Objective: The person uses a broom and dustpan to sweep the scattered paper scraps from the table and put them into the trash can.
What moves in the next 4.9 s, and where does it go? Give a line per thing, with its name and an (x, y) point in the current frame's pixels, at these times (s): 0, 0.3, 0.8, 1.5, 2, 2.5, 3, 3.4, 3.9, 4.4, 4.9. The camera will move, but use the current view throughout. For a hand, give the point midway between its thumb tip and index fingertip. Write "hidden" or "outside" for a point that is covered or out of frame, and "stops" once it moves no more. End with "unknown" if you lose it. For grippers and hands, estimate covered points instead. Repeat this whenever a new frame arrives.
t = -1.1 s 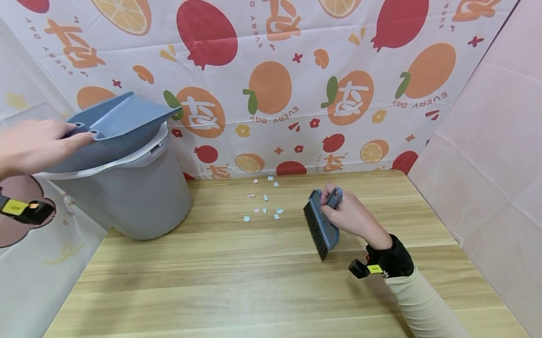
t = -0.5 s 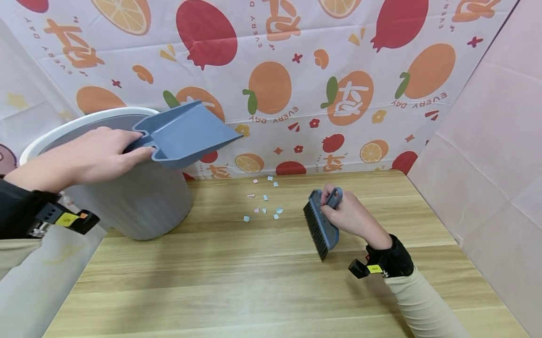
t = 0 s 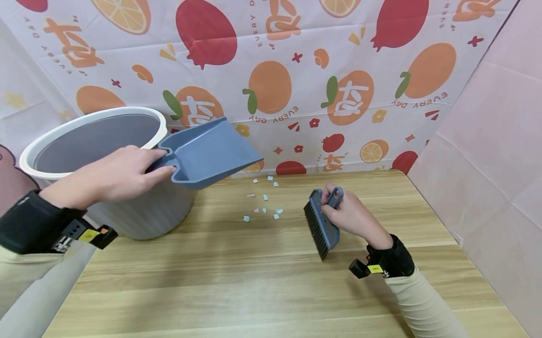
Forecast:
blue-gray dustpan: (209, 154) (213, 174) (212, 198) (207, 221) (210, 230) (210, 234) stops
blue-gray hand broom: (323, 222) (323, 222) (322, 222) (322, 221) (322, 221) (323, 221) (322, 220) (318, 217) (294, 192) (274, 182) (264, 179)
left hand: (160, 172) (169, 190) (174, 213) (173, 233) (176, 239) (178, 242) stops
right hand: (322, 207) (322, 207) (321, 207) (321, 207) (322, 207) (322, 208) (322, 208) (319, 205) (297, 195) (281, 189) (268, 186)

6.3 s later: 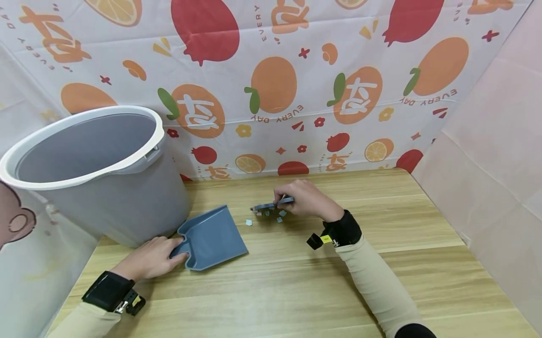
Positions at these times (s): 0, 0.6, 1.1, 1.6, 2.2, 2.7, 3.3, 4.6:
blue-gray dustpan: (212, 239) (213, 245) (212, 243) (212, 242) (213, 243) (220, 244) (233, 236) (241, 238)
blue-gray hand broom: (269, 207) (273, 206) (259, 213) (259, 224) (293, 219) (295, 212) (299, 202) (322, 203)
pastel paper scraps: (268, 215) (272, 222) (272, 222) (273, 224) (275, 226) (290, 222) stops
left hand: (179, 254) (179, 258) (180, 260) (179, 261) (180, 259) (187, 257) (198, 252) (208, 252)
right hand: (275, 209) (283, 210) (274, 213) (274, 223) (312, 218) (311, 216) (318, 207) (320, 194)

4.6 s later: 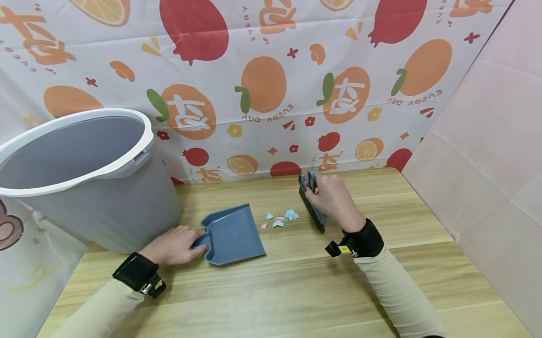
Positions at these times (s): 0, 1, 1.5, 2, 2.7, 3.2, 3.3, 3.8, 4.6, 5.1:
blue-gray dustpan: (232, 236) (232, 232) (231, 233) (231, 233) (231, 232) (231, 232) (231, 232) (235, 230) (231, 219) (220, 201)
blue-gray hand broom: (311, 201) (274, 211) (249, 216) (251, 222) (291, 206) (321, 202) stops
pastel paper scraps: (280, 219) (265, 223) (245, 233) (237, 238) (237, 238) (237, 238) (237, 238) (242, 237) (238, 224) (229, 207)
left hand: (200, 249) (199, 245) (199, 246) (200, 244) (200, 243) (199, 245) (199, 245) (203, 242) (192, 234) (175, 216)
right hand: (309, 192) (264, 203) (240, 212) (241, 209) (289, 192) (322, 186) stops

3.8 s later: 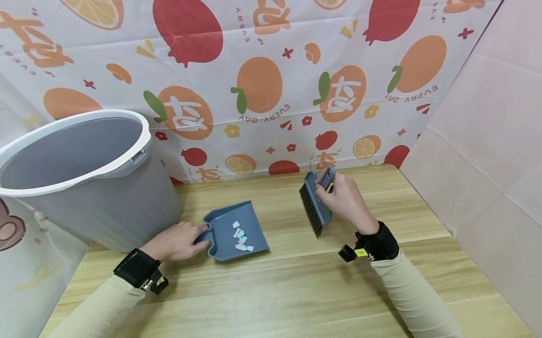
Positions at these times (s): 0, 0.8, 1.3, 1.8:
blue-gray dustpan: (235, 231) (230, 220) (218, 202) (197, 174)
pastel paper scraps: (241, 238) (238, 224) (228, 208) (206, 170)
left hand: (202, 244) (191, 236) (174, 219) (147, 187)

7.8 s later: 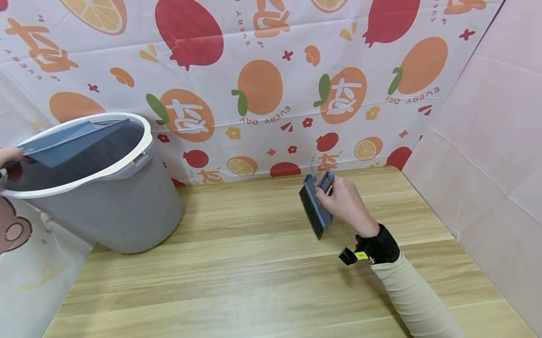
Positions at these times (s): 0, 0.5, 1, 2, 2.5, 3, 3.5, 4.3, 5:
blue-gray dustpan: hidden hidden (129, 129) (221, 164) (245, 209) (253, 235) (267, 233) (275, 236) (275, 236)
blue-gray hand broom: (317, 206) (317, 206) (316, 206) (318, 206) (318, 205) (317, 205) (317, 204) (314, 204) (289, 196)
right hand: (318, 189) (318, 189) (318, 190) (319, 189) (319, 189) (317, 190) (317, 189) (313, 190) (296, 207)

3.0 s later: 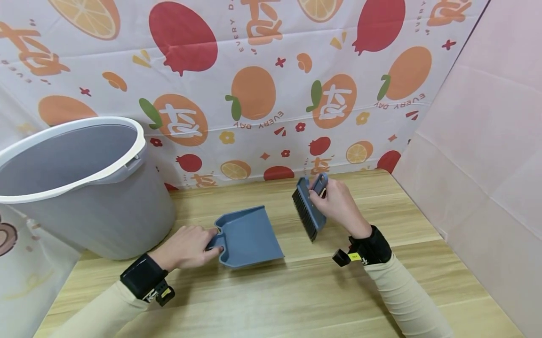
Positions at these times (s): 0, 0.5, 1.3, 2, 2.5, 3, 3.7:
blue-gray dustpan: (247, 238) (261, 236) (269, 239) (269, 239) (268, 244) (263, 245) hidden
blue-gray hand broom: (310, 207) (310, 207) (308, 207) (283, 199) (268, 223) (270, 233) hidden
left hand: (210, 252) (226, 247) (237, 248) stops
right hand: (311, 193) (310, 192) (306, 193) (290, 210) (276, 236) (274, 248) unknown

